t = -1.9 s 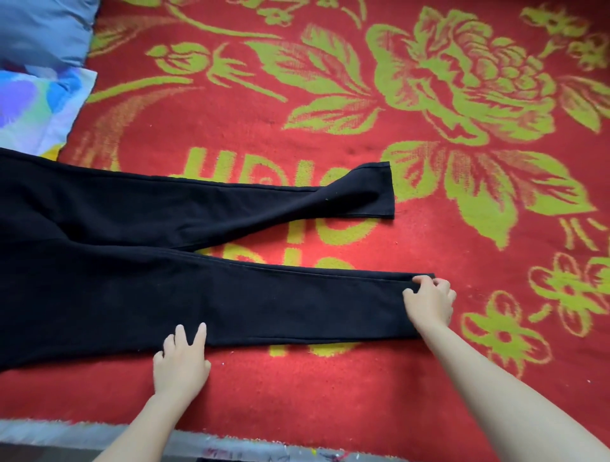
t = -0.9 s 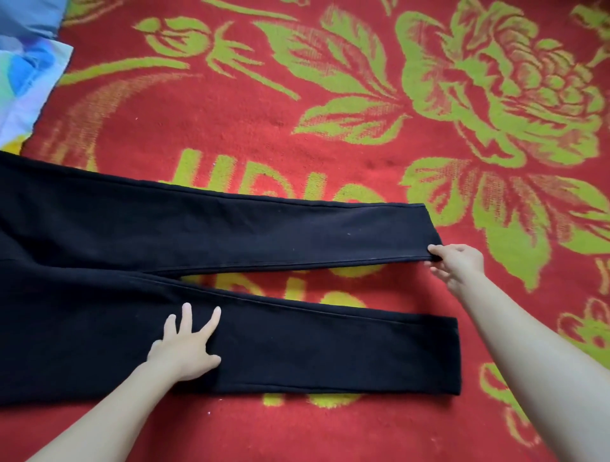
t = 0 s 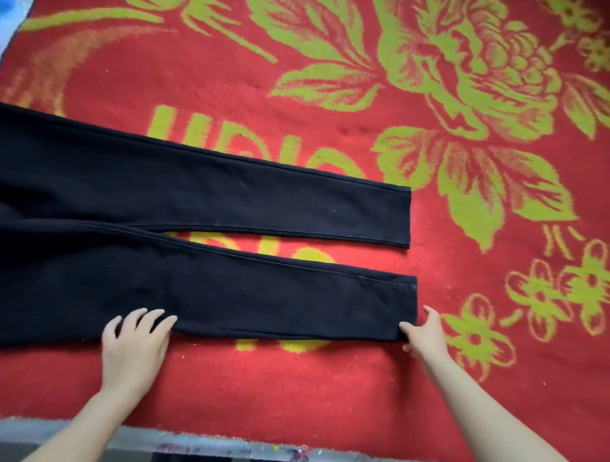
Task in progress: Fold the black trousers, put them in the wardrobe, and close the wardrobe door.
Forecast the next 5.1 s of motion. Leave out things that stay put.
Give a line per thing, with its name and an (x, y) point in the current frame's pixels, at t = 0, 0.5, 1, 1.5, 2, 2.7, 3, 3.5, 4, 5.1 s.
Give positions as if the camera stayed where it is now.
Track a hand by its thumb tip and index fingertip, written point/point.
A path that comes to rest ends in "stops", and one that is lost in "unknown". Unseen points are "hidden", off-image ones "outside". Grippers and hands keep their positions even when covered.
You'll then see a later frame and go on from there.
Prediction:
black trousers: (119, 238) (175, 195) (197, 195) (149, 168) (82, 183) outside outside (86, 183) (96, 182) outside
left hand: (163, 335)/(165, 332) (149, 184)/(160, 172) (174, 160)/(178, 156) (194, 206)/(187, 181) (48, 283)/(23, 243) outside outside outside (124, 252)/(126, 210) (39, 188)/(49, 183)
right hand: (401, 328)/(420, 307) (425, 239)/(424, 235) (400, 209)/(400, 213) (356, 244)/(365, 214) (239, 274)/(233, 241) (26, 198)/(39, 192) outside/(9, 56) (172, 232)/(198, 209) (282, 228)/(315, 225) (138, 240)/(143, 214)

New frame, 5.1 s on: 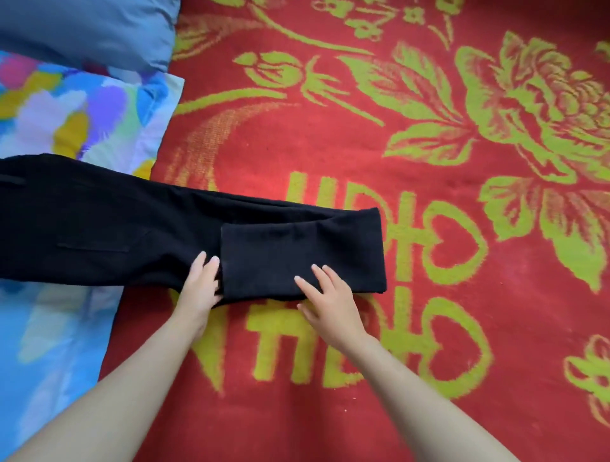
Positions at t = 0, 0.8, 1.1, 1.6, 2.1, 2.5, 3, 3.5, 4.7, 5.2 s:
black trousers: (186, 233) (184, 234) (175, 236) (59, 221) (110, 218) (109, 217) (140, 297) outside outside outside
left hand: (219, 259)/(215, 251) (218, 281)/(219, 258) (248, 312)/(239, 263) (120, 348)/(107, 325) (74, 322)/(88, 259) (84, 282)/(103, 257) (101, 352)/(130, 313) unknown
right hand: (302, 302)/(301, 276) (374, 272)/(382, 267) (334, 209)/(346, 196) outside/(9, 196) (180, 329)/(161, 277) (193, 291)/(155, 251) (246, 380)/(184, 343) outside unknown

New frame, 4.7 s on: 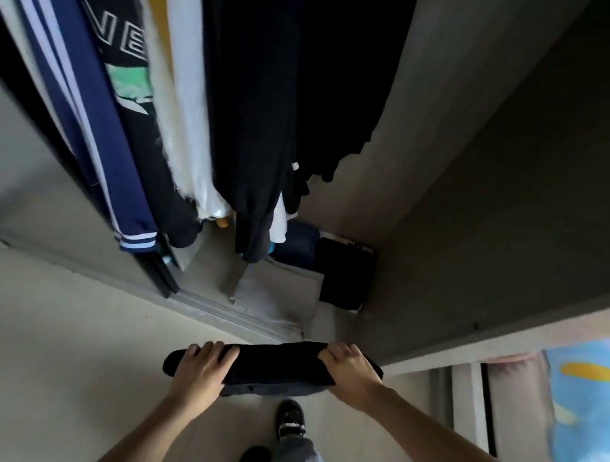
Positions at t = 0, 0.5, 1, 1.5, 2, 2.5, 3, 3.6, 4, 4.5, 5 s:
black trousers: (274, 368) (290, 290) (276, 288) (276, 288) (276, 288) hidden hidden hidden hidden hidden hidden
gray sliding wardrobe door: (52, 195) (52, 195) (52, 195) (52, 195) (52, 195) (52, 195) outside outside outside outside outside
left hand: (201, 418)/(227, 362) (244, 301)/(260, 275) (240, 311)/(242, 286) (104, 284)/(106, 249) outside outside outside outside outside outside outside
right hand: (332, 430)/(331, 384) (320, 324)/(316, 308) (310, 323)/(309, 300) (246, 307)/(239, 276) (192, 148)/(157, 76) outside outside outside outside outside outside

